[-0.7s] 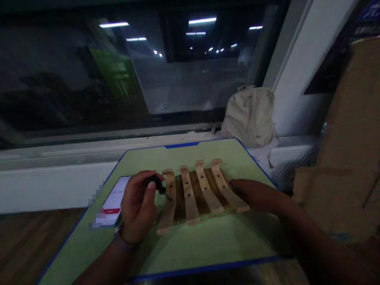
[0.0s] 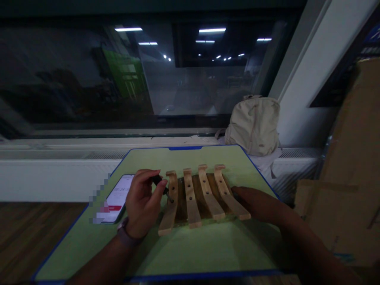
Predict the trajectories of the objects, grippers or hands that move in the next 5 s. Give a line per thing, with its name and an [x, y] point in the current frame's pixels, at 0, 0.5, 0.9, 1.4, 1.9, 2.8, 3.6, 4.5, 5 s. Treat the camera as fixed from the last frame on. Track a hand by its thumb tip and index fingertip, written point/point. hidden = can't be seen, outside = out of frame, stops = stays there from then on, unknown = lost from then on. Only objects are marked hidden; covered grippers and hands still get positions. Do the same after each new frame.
left hand: [165, 181]/[159, 173] [163, 183]/[162, 176] [157, 178]/[160, 167] [163, 179]/[159, 161] [167, 183]/[161, 175] [162, 180]/[164, 169] [164, 182]/[166, 175] stops

